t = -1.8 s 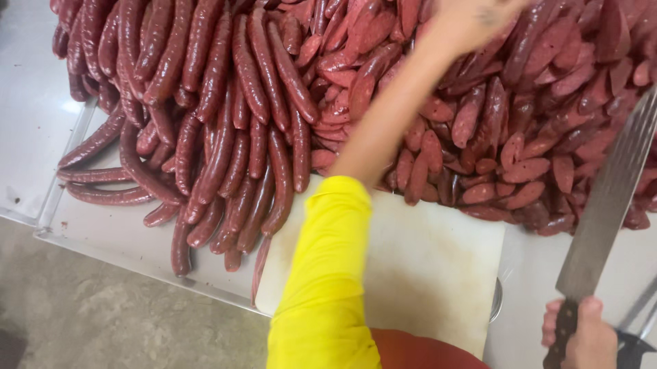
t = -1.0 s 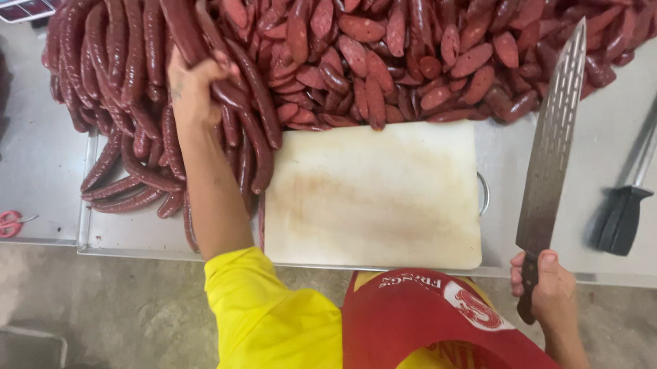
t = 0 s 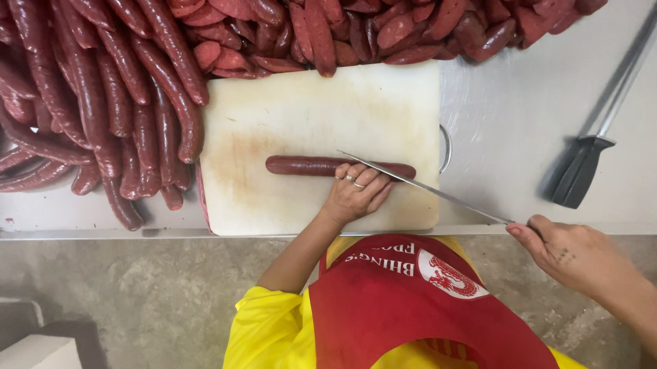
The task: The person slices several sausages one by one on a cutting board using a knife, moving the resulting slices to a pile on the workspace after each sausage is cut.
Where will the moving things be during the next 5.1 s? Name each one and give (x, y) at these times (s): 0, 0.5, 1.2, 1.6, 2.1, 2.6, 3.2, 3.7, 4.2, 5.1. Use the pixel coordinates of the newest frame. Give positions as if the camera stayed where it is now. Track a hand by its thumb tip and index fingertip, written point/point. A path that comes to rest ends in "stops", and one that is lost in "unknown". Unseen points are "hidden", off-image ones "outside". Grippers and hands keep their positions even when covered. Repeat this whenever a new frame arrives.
large kitchen knife: (457, 201) (397, 178) (349, 161) (444, 214) (347, 167) (431, 212) (420, 208) (339, 176) (417, 216) (411, 216)
left hand: (388, 183)/(386, 179) (380, 185)/(373, 181) (372, 183)/(367, 179) (360, 183)/(352, 177) (351, 184)/(344, 178) (343, 185)/(333, 179) (331, 184)/(320, 179) (329, 183)/(319, 178) (310, 179)/(299, 173) (293, 179)/(286, 174)
right hand: (513, 233)/(535, 240) (448, 203)/(460, 202) (404, 192)/(421, 192) (517, 264)/(512, 240) (400, 199)/(404, 188) (496, 254)/(517, 256) (481, 251)/(462, 226) (381, 206)/(399, 208) (470, 256)/(477, 252) (460, 248)/(471, 263)

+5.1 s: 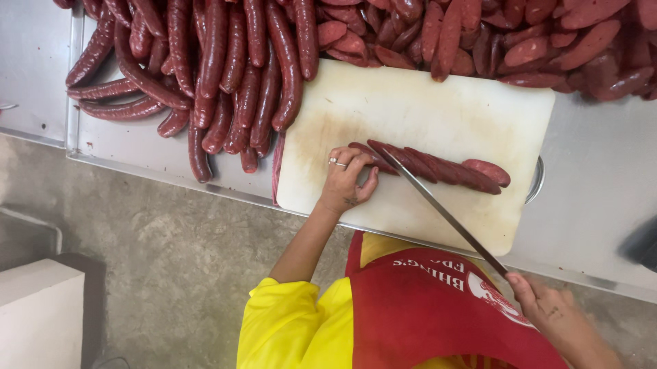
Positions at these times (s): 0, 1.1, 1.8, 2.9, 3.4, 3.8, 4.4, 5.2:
large kitchen knife: (467, 236) (534, 243) (487, 208) (609, 171) (593, 175) (542, 173) (591, 181) (535, 283)
dark red sausage: (423, 167) (417, 165) (431, 82) hidden hidden hidden hidden hidden
dark red sausage: (306, 35) (306, 35) (306, 35) (306, 35) (306, 35) (276, 39) (370, 40) (394, 181)
left hand: (372, 168)/(371, 160) (357, 154)/(345, 146) (447, 118)/(407, 71) outside outside outside (367, 76)/(362, 65) (452, 217)/(453, 211)
right hand: (517, 278)/(519, 297) (568, 273)/(562, 320) (517, 210)/(504, 255) (599, 232)/(543, 245) (584, 239)/(533, 253) (554, 238)/(510, 254) (601, 270)/(554, 270) (606, 347)/(621, 359)

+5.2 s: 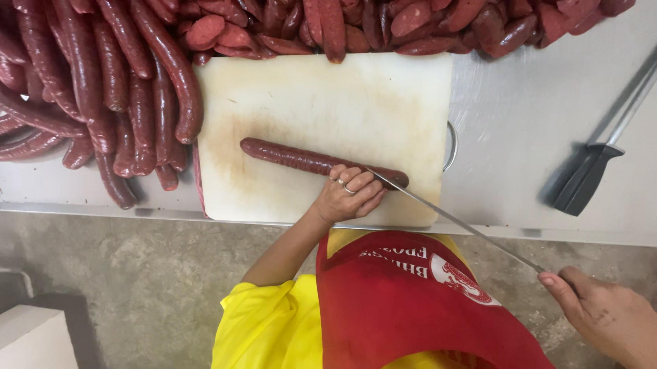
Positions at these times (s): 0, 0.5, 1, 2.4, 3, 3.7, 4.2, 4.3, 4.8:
large kitchen knife: (477, 232) (393, 177) (457, 227) (389, 179) (370, 177) (419, 210) (337, 161) (363, 174) (412, 201)
dark red sausage: (324, 164) (319, 164) (322, 164) (325, 163) (328, 162) (333, 160) (330, 156) (329, 157) (355, 162)
left hand: (382, 189)/(380, 184) (375, 188)/(368, 184) (377, 186)/(370, 182) (347, 181)/(341, 175) (348, 177)/(340, 170) (330, 174)/(322, 167) (312, 169)/(300, 156) (304, 170)/(284, 144) (351, 183)/(344, 174)
right hand: (541, 277)/(557, 284) (453, 216)/(450, 202) (500, 266)/(513, 265) (432, 212)/(439, 212) (412, 206)/(425, 217) (474, 253)/(491, 259) (379, 198)/(388, 192) (402, 203)/(407, 201) (469, 246)/(467, 232)

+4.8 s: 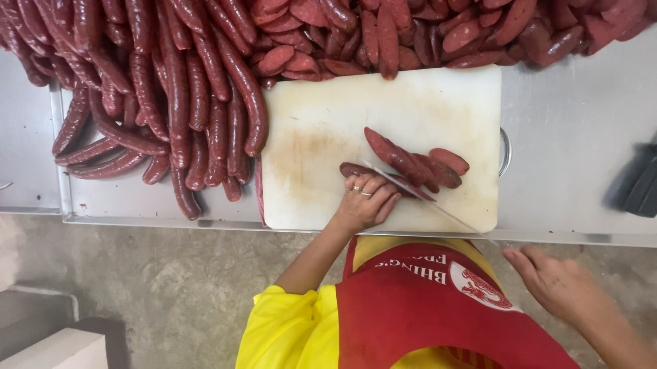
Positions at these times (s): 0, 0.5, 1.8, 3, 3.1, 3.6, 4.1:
large kitchen knife: (457, 219) (394, 180) (444, 219) (521, 229) (521, 225) (459, 206) outside
dark red sausage: (402, 174) (406, 171) (405, 169) (394, 175) (393, 176) (384, 127) hidden
left hand: (398, 195)/(392, 185) (400, 196)/(398, 190) (374, 189)/(370, 182) (369, 194)/(350, 183) (375, 188)/(349, 172) (413, 127)/(359, 101) outside
right hand: (520, 266)/(517, 253) (439, 223)/(451, 217) (490, 250)/(490, 247) (550, 252)/(553, 299) (552, 243)/(547, 291) (477, 199)/(481, 243) outside/(641, 49)

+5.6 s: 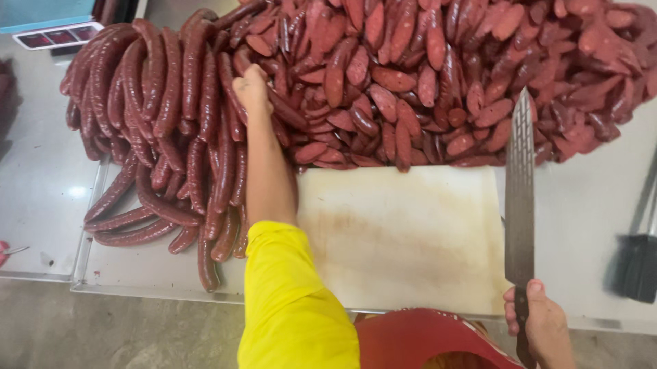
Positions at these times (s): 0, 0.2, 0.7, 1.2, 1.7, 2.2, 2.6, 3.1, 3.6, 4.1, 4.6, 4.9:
large kitchen knife: (520, 225) (567, 199) (492, 253) (511, 303) (456, 266) (466, 287) (443, 265) (467, 289) (452, 275) (433, 266) (431, 267) (445, 268)
dark red sausage: (275, 100) (313, 64) (403, 233) (389, 232) (389, 236) (388, 236) (390, 234) (388, 235) (392, 237) (395, 234) (395, 238) (412, 239)
left hand: (264, 64)/(264, 71) (302, 90)/(300, 105) (413, 246)/(415, 230) (434, 257)/(431, 252) (427, 259)/(422, 253) (427, 259)/(423, 252) (413, 254)/(410, 248) (410, 254)/(407, 247) (398, 251)/(395, 245) (402, 251)/(400, 245) (377, 250)/(364, 228) (408, 257)/(399, 241)
right hand: (538, 283)/(510, 299) (565, 281)/(531, 289) (540, 298)/(532, 317) (574, 340)/(590, 344) (510, 302)/(507, 300) (515, 321)/(528, 333) (490, 296)/(498, 305) (516, 328)/(523, 324) (500, 305)/(498, 303) (475, 299)/(483, 301) (471, 296)/(473, 297) (491, 298)/(501, 310)

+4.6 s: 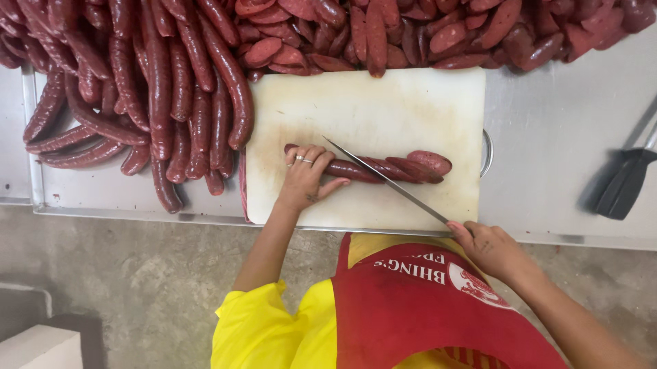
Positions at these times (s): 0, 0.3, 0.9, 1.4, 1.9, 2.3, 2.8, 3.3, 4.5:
large kitchen knife: (411, 197) (427, 197) (417, 204) (417, 199) (366, 173) (428, 213) (380, 188) (428, 222) (466, 230)
dark red sausage: (365, 169) (384, 170) (384, 168) (389, 166) (390, 167) (396, 167) (396, 166) (391, 165) (382, 163)
left hand: (348, 182)/(332, 157) (382, 189)/(371, 171) (383, 191)/(382, 186) (367, 184)/(364, 176) (368, 187)/(366, 179) (360, 182)/(357, 174) (361, 183)/(359, 175) (349, 178)/(345, 172) (332, 178)/(320, 165)
right hand: (450, 227)/(454, 227) (472, 229)/(483, 238) (466, 242)/(477, 251) (471, 241)/(472, 233) (410, 206)/(430, 216) (475, 247)/(480, 246) (420, 222)/(431, 225) (472, 251)/(473, 253) (509, 240)/(520, 283)

